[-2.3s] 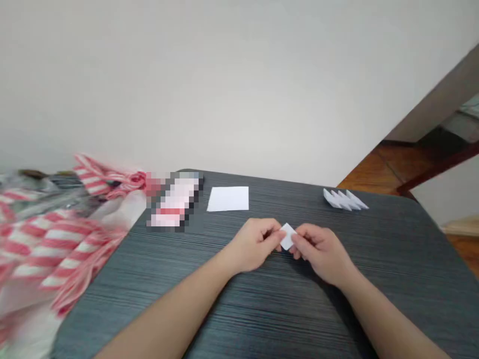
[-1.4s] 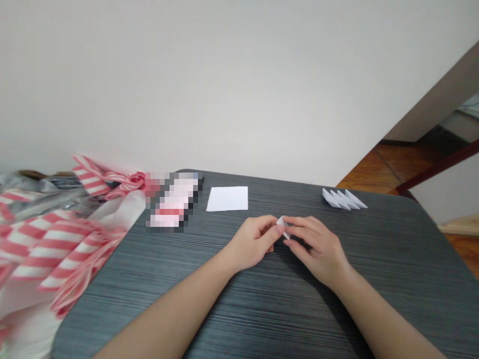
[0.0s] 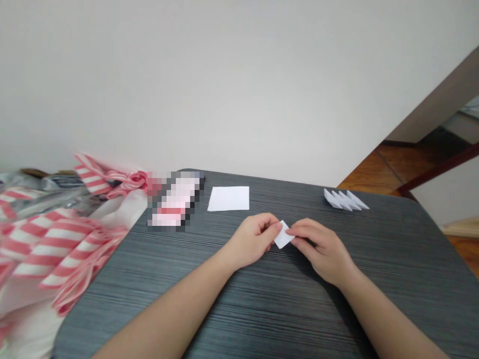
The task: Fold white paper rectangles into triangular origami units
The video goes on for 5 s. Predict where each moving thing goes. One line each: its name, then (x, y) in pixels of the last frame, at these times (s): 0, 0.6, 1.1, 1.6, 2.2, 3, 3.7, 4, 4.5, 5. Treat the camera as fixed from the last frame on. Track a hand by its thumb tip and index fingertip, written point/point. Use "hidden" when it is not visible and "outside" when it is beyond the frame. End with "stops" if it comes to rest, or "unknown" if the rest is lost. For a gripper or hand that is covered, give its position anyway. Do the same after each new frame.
white folded origami paper: (284, 235) (285, 234) (287, 231) stops
left hand: (283, 225)/(279, 238) (285, 229)/(283, 243) (289, 236)/(290, 242) (286, 231)/(286, 246) (284, 227)/(285, 237) (283, 230)/(280, 247) (286, 233)/(282, 247) (284, 231)/(280, 252) (288, 235)/(282, 251) (287, 237)/(280, 253)
right hand: (294, 239)/(285, 236) (292, 242)/(284, 240) (293, 235)/(291, 225) (292, 234)/(292, 248) (294, 232)/(296, 247) (296, 229)/(298, 246) (296, 229)/(298, 248) (295, 231)/(298, 250) (294, 232)/(297, 250) (291, 237)/(297, 253)

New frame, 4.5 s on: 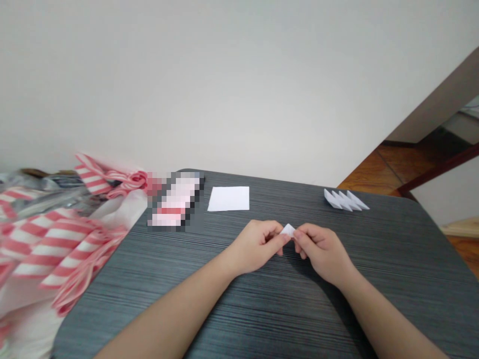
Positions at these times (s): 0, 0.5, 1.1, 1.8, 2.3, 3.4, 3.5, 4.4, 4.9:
left hand: (288, 236)/(283, 252) (287, 238)/(281, 254) (287, 234)/(280, 252) (283, 229)/(278, 244) (279, 227)/(276, 242) (287, 234)/(283, 247) (286, 234)/(281, 249) (285, 234)/(279, 251) (287, 235)/(283, 247)

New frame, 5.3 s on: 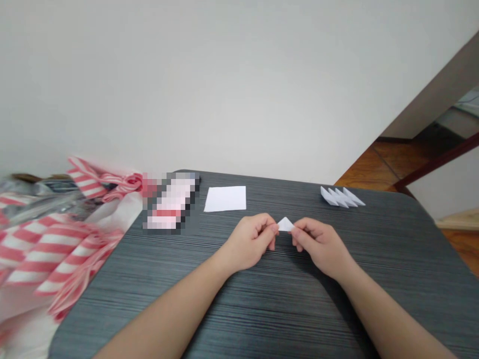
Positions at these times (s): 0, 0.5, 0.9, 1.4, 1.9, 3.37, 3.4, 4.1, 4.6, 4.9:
left hand: (278, 227)/(274, 243) (288, 240)/(288, 232) (288, 240)/(287, 236) (288, 240)/(287, 236) (284, 235)/(286, 227) (284, 230)/(283, 236) (284, 229)/(283, 238) (285, 231)/(282, 244) stops
right hand: (291, 231)/(294, 244) (293, 233)/(299, 247) (289, 236)/(290, 241) (288, 236)/(287, 234) (291, 235)/(284, 228) (288, 235)/(293, 247) (289, 235)/(293, 247) (287, 239)/(290, 249) stops

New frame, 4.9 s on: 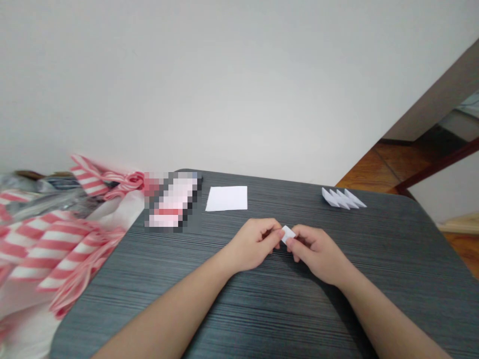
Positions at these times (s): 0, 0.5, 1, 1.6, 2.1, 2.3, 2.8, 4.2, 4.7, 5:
white folded origami paper: (287, 234) (284, 245) (285, 242) (287, 237) (287, 234) (288, 229) (287, 229) (293, 229) (286, 228) (286, 229)
left hand: (284, 233)/(282, 245) (285, 236)/(284, 246) (285, 234)/(284, 244) (285, 232)/(286, 243) (281, 226)/(282, 237) (278, 221)/(279, 228) (285, 231)/(284, 230) (283, 228)/(284, 233) (285, 234)/(287, 230) (286, 235)/(288, 230)
right hand: (286, 241)/(287, 251) (285, 241)/(291, 254) (290, 238)/(292, 251) (291, 234)/(290, 242) (295, 231)/(293, 236) (299, 225)/(296, 229) (301, 227)/(298, 232) (293, 233)/(290, 238) (292, 237)/(287, 236) (290, 238)/(286, 237)

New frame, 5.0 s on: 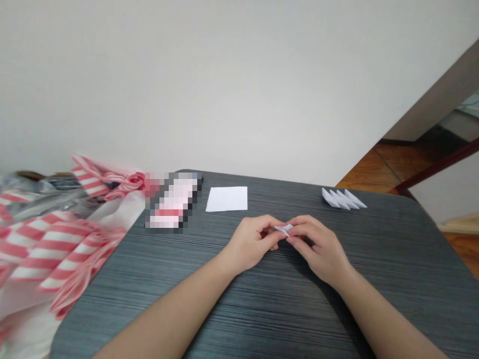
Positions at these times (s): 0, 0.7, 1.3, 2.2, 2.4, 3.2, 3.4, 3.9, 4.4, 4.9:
left hand: (286, 235)/(288, 231) (287, 235)/(289, 236) (287, 234)/(286, 238) (285, 233)/(284, 244) (285, 235)/(283, 247) (286, 236)/(282, 245) (286, 236)/(282, 246) (283, 233)/(280, 244) (284, 232)/(279, 244) (282, 226)/(276, 243)
right hand: (290, 238)/(286, 237) (291, 233)/(289, 229) (291, 235)/(292, 245) (290, 237)/(292, 246) (289, 238)/(288, 244) (289, 240)/(292, 251) (288, 239)/(291, 250) (292, 235)/(293, 246) (295, 233)/(292, 245) (295, 229)/(297, 245)

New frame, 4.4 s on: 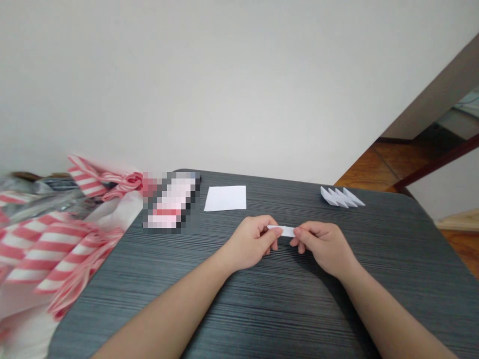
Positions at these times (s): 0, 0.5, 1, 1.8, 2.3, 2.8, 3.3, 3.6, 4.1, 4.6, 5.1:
left hand: (283, 231)/(278, 242) (281, 224)/(275, 241) (278, 222)/(274, 241) (283, 234)/(281, 246) (282, 233)/(278, 247) (284, 235)/(279, 248) (283, 229)/(279, 247) (284, 231)/(281, 246) (288, 239)/(290, 246) (289, 239)/(290, 247) (284, 236)/(290, 239)
right hand: (294, 231)/(291, 244) (294, 227)/(296, 243) (296, 225)/(295, 242) (288, 239)/(287, 241) stops

